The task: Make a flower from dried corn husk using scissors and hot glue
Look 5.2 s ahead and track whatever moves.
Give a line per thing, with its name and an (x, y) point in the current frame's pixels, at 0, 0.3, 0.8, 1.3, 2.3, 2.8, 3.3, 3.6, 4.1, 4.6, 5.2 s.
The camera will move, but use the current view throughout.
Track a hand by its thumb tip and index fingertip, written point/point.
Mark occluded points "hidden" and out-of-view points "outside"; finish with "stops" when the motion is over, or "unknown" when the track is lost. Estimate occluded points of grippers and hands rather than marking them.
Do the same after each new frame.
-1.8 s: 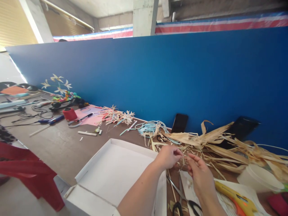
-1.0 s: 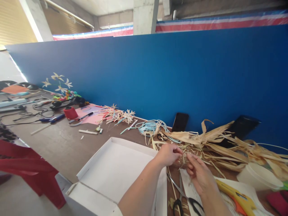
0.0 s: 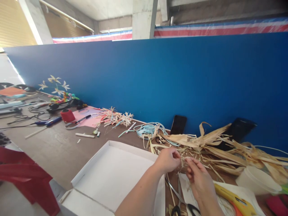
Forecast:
right hand: (186, 159)/(188, 158) (191, 158)/(192, 158) (186, 159)/(187, 157) (185, 157)/(186, 153) (189, 157)/(190, 156) (190, 157)/(188, 152) (187, 158)/(185, 156) (182, 159)/(181, 154) (185, 158)/(184, 154) (187, 159)/(186, 158) (188, 158)/(188, 160)

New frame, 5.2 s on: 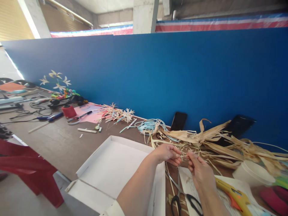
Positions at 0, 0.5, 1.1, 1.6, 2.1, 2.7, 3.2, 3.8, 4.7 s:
left hand: (182, 157)/(181, 154) (183, 159)/(183, 157) (184, 158)/(182, 160) (185, 157)/(183, 159) (183, 160)/(182, 160) (182, 161)/(182, 160) (180, 152)/(187, 159) (183, 154)/(186, 158) (186, 162)/(185, 158)

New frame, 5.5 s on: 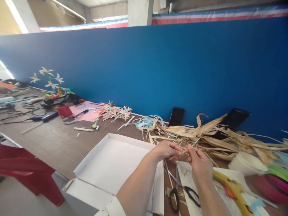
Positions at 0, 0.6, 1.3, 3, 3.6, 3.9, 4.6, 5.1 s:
thin corn husk strip: hidden hidden hidden (169, 139) (170, 140) (179, 141) (182, 149) (181, 151)
left hand: (183, 155)/(183, 152) (178, 149)/(179, 149) (182, 153)/(180, 153) unknown
right hand: (188, 147)/(187, 147) (196, 142)/(195, 143) (182, 149)/(182, 148) (187, 150)/(185, 150) stops

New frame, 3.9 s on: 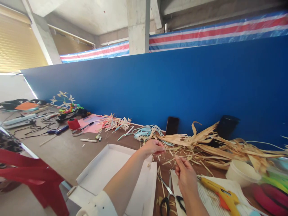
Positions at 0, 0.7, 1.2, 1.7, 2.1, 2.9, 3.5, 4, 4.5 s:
thin corn husk strip: (168, 149) (171, 157) (171, 159) (171, 158) (172, 159) hidden hidden hidden hidden
left hand: (166, 149)/(164, 149) (173, 161)/(170, 156) (173, 161)/(171, 156) (173, 162)/(172, 157) (173, 162)/(172, 157) (175, 166)/(172, 157) (173, 166)/(172, 165) stops

